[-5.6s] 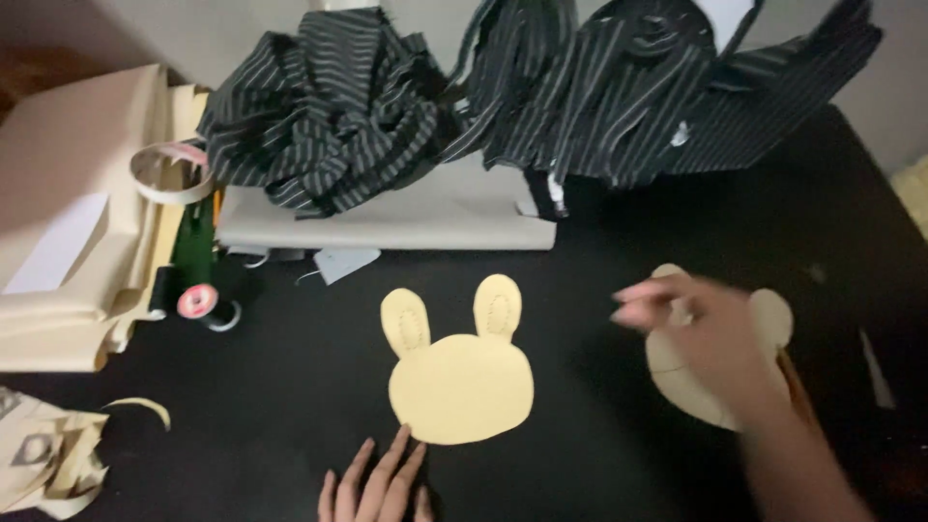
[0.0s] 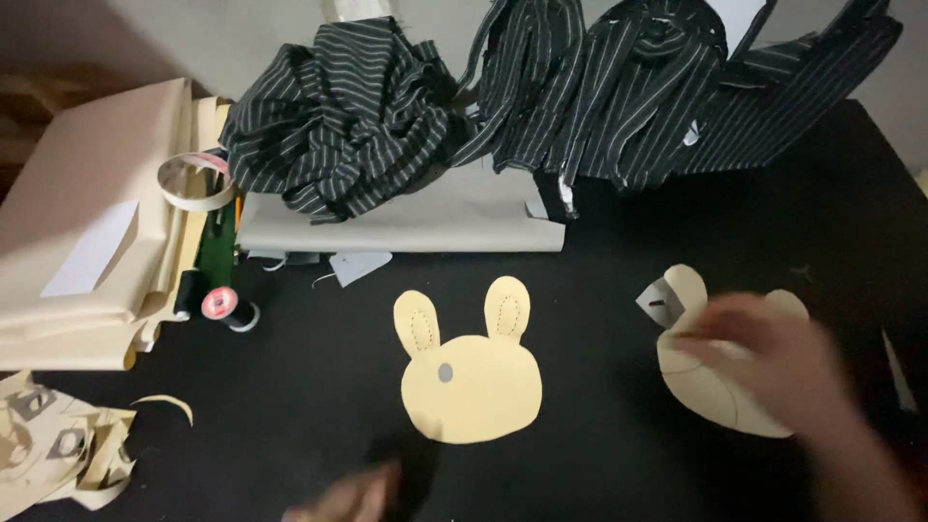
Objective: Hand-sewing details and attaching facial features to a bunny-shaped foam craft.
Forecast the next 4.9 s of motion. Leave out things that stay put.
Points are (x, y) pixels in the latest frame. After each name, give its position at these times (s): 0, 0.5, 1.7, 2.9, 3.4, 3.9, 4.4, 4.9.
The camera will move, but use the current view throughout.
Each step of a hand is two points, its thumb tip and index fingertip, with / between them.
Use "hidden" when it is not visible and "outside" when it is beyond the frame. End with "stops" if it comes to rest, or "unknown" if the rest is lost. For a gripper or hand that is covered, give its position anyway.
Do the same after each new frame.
yellow foam bunny head with stitched ears: (470, 377) (470, 377) (501, 333) (539, 349) (523, 328) (533, 331) (540, 343) (540, 350)
small gray oval eye piece: (445, 373) (445, 373) (475, 319) (521, 343) (500, 322) (519, 329) (526, 336) (526, 339)
left hand: (372, 488)/(388, 469) (433, 376)/(412, 340) (473, 324)/(437, 273) (514, 347)/(500, 295) (500, 333)/(476, 276) (515, 335)/(503, 278) (522, 340)/(477, 258) (521, 341)/(524, 342)
right hand: (684, 348)/(687, 325) (500, 374)/(507, 367) (613, 297)/(621, 290) (524, 339)/(529, 337) (588, 288)/(592, 284) (526, 335)/(538, 288) (527, 340)/(539, 325) (528, 340)/(540, 326)

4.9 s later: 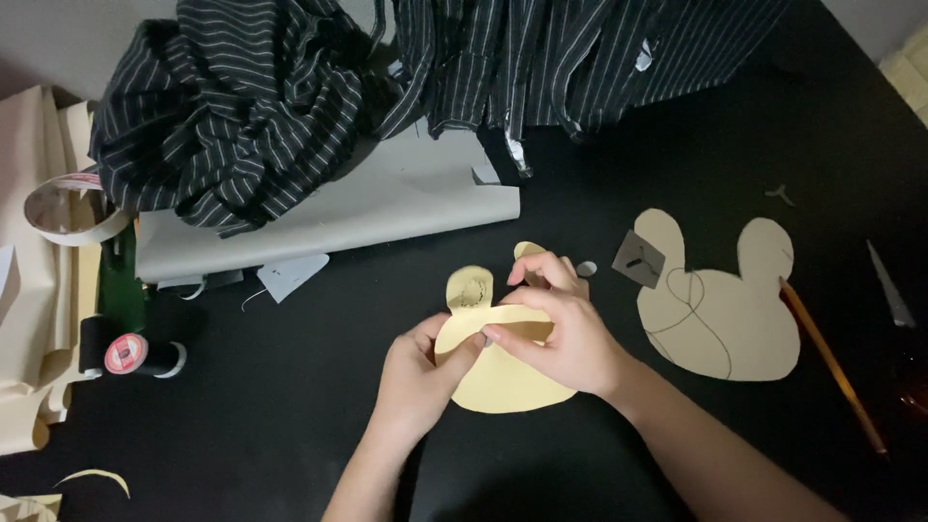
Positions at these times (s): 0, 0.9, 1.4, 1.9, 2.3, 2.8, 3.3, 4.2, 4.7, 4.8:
yellow foam bunny head with stitched ears: (502, 348) (492, 333) (498, 336) (499, 334) (499, 335) (499, 331) (494, 336) (484, 344) stops
small gray oval eye piece: (484, 338) (468, 321) (476, 323) (476, 323) (475, 323) (467, 324) (462, 325) (452, 328) stops
length of black thread: (690, 312) (690, 312) (690, 312) (690, 312) (690, 312) (690, 312) (690, 312) (690, 312) (703, 329) (721, 319)
left hand: (482, 339)/(485, 338) (463, 324)/(468, 326) (471, 327)/(478, 323) (471, 328)/(477, 327) (471, 327)/(478, 322) (462, 324)/(464, 330) (464, 325)/(452, 315) (454, 328)/(440, 317) (453, 328)/(418, 306) (450, 328)/(414, 309)
right hand: (489, 335)/(500, 315) (513, 298)/(521, 288) (486, 336)/(486, 322) (486, 335)/(483, 316) (485, 335)/(481, 319) (562, 254)/(557, 241) (640, 255)/(618, 240) (707, 294)/(720, 298) (724, 292)/(723, 298) (747, 291)/(734, 288)

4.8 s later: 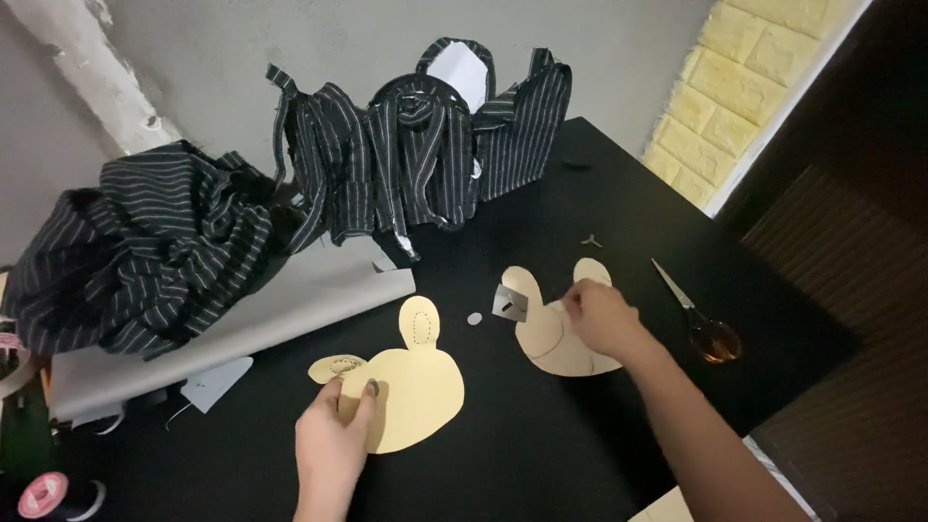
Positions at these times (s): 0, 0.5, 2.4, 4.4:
small gray oval eye piece: (373, 386) hidden (352, 403) (352, 403)
length of black thread: (563, 328) (577, 318) (597, 355) hidden
left hand: (369, 382)/(338, 380) (364, 394)/(334, 387) outside outside
right hand: (568, 303)/(564, 305) (629, 275)/(616, 268) (630, 296)/(637, 301) (687, 379)/(664, 407)

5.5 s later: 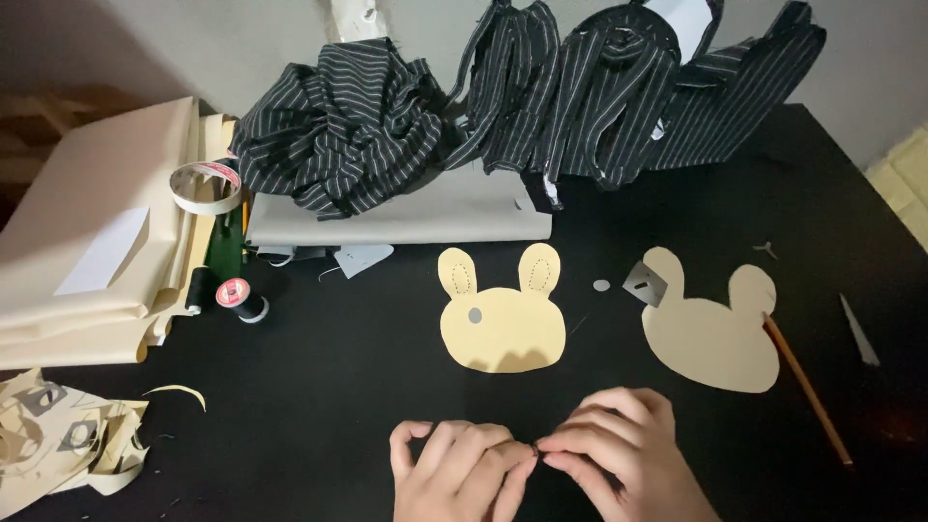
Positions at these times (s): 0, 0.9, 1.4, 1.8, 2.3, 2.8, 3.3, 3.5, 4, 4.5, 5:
length of black thread: (538, 451) (550, 453) (575, 433) (559, 435) (552, 436) (555, 448) (560, 435) (556, 439) (557, 454) (555, 457) (555, 465)
left hand: (527, 449)/(524, 457) (537, 455)/(542, 451) (524, 449)/(527, 452) (549, 454)/(553, 443) (545, 448)/(549, 434) (551, 454)/(552, 450) (542, 457)/(545, 439) (544, 455)/(547, 441) (545, 460)/(546, 451) (549, 465)/(553, 452) (552, 468)/(554, 467)
right hand: (551, 451)/(541, 448) (553, 463)/(546, 463) (576, 451)/(567, 450) (557, 441)/(551, 445) (552, 445)/(545, 448) (554, 458)/(556, 476) (564, 450)/(560, 452) (559, 454)/(553, 458) (558, 468)/(555, 466) (557, 470)/(549, 472) (558, 479)/(548, 481)

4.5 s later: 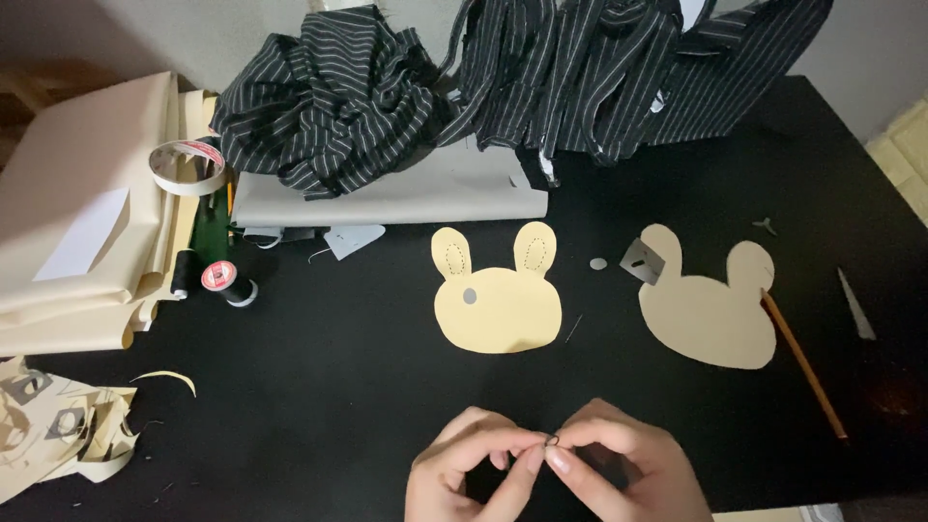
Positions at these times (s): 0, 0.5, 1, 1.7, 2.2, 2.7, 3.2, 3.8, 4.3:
length of black thread: (551, 441) (551, 450) (553, 455) (554, 460) (560, 471) (555, 460) stops
left hand: (545, 450)/(549, 437) (548, 452)/(550, 452) (547, 453)/(550, 456) (556, 460)/(553, 446) (565, 470)/(555, 469) (556, 468)/(557, 452) (540, 455)/(522, 480) (554, 464)/(548, 458) (546, 456)/(536, 441)
right hand: (554, 454)/(545, 456) (554, 464)/(544, 465) (559, 458)/(553, 474) (562, 465)/(557, 477) (566, 476)/(561, 476) (556, 470)/(549, 461) (557, 462)/(542, 464) (558, 461)/(554, 474) (560, 461)/(549, 463)

